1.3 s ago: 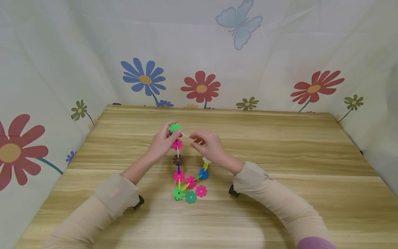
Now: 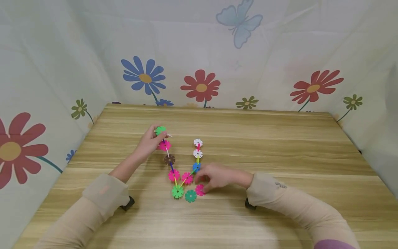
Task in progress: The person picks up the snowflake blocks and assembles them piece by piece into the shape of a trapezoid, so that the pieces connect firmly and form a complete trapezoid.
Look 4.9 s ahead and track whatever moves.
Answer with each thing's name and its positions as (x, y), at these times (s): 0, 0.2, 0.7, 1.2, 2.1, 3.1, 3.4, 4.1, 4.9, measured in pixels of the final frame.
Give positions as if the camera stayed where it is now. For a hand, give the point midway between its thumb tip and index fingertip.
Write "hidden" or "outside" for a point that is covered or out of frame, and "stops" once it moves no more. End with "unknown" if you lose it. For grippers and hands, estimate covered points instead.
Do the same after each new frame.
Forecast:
multicolored snowflake block assembly: (172, 164) (172, 164) (172, 164) (175, 165) (184, 170) (187, 171) stops
pink snowflake block: (200, 190) (200, 189) (203, 187) (208, 176) (199, 148) (192, 143) stops
left hand: (163, 129) (162, 129) (162, 129) (165, 132) (174, 135) (177, 134) (177, 135) (178, 135) (180, 138)
right hand: (195, 187) (196, 188) (199, 187) (205, 174) (196, 145) (190, 141) stops

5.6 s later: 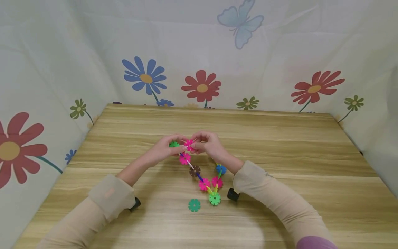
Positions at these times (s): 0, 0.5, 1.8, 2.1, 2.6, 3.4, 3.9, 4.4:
multicolored snowflake block assembly: (197, 172) (192, 165) (189, 157) (189, 157) (188, 157) (195, 160) (198, 163) (201, 165)
pink snowflake block: (189, 145) (183, 140) (178, 135) (178, 134) (178, 135) (184, 137) (188, 140) (189, 141)
teal green snowflake block: (194, 205) (194, 205) (193, 204) (194, 204) (197, 198) (199, 152) (200, 143) (199, 143)
left hand: (185, 143) (179, 138) (174, 133) (173, 133) (173, 133) (180, 136) (182, 138) (184, 139)
right hand: (187, 142) (191, 145) (188, 201) (190, 202) (193, 196) (196, 151) (197, 142) (197, 142)

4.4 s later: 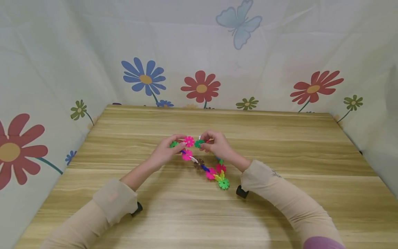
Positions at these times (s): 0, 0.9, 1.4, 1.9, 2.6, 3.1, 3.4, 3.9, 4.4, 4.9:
multicolored snowflake block assembly: (201, 165) (200, 169) (200, 170) (201, 171) (204, 172) (203, 172) (205, 175) stops
pink snowflake block: (189, 142) (191, 143) (192, 145) (194, 146) (196, 146) (197, 147) (195, 148) stops
teal green snowflake block: (199, 144) (200, 143) (201, 143) (203, 145) (205, 146) (205, 146) (204, 147) (203, 149) stops
left hand: (183, 139) (186, 140) (187, 140) (189, 142) (192, 142) (192, 143) (194, 146) (194, 149) stops
right hand: (196, 143) (198, 142) (198, 143) (199, 144) (201, 145) (200, 146) (198, 147) (203, 146) (210, 141) (209, 142)

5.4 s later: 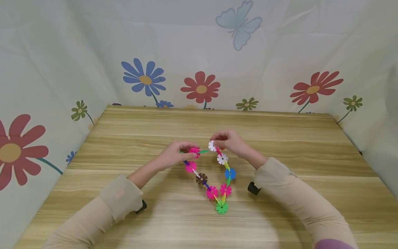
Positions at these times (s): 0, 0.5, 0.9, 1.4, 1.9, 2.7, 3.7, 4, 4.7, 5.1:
multicolored snowflake block assembly: (203, 180) (201, 182) (201, 183) (200, 185) (201, 187) (200, 186) (197, 186) (194, 177) (194, 169) (204, 164)
pink snowflake block: (194, 152) (193, 153) (193, 153) (193, 154) (194, 156) (194, 158) (184, 159) (177, 154) (176, 152) (184, 151)
teal green snowflake block: (204, 151) (203, 152) (203, 153) (203, 155) (204, 158) (202, 159) (192, 158) (185, 151) (181, 147) (189, 144)
left hand: (195, 151) (193, 153) (193, 154) (195, 156) (197, 158) (196, 159) (187, 160) (180, 154) (179, 149) (187, 149)
right hand: (208, 142) (207, 146) (206, 148) (206, 150) (206, 153) (203, 154) (203, 154) (208, 156) (210, 161) (217, 153)

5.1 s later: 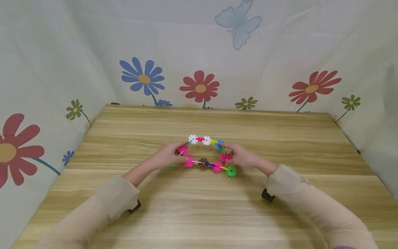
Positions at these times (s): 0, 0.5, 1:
multicolored snowflake block assembly: (204, 163) (219, 150) (226, 144)
pink snowflake block: (183, 150) (198, 141) (206, 136)
teal green snowflake block: (188, 144) (202, 135) (209, 131)
left hand: (186, 149) (199, 141) (206, 134)
right hand: (217, 153) (231, 139) (237, 133)

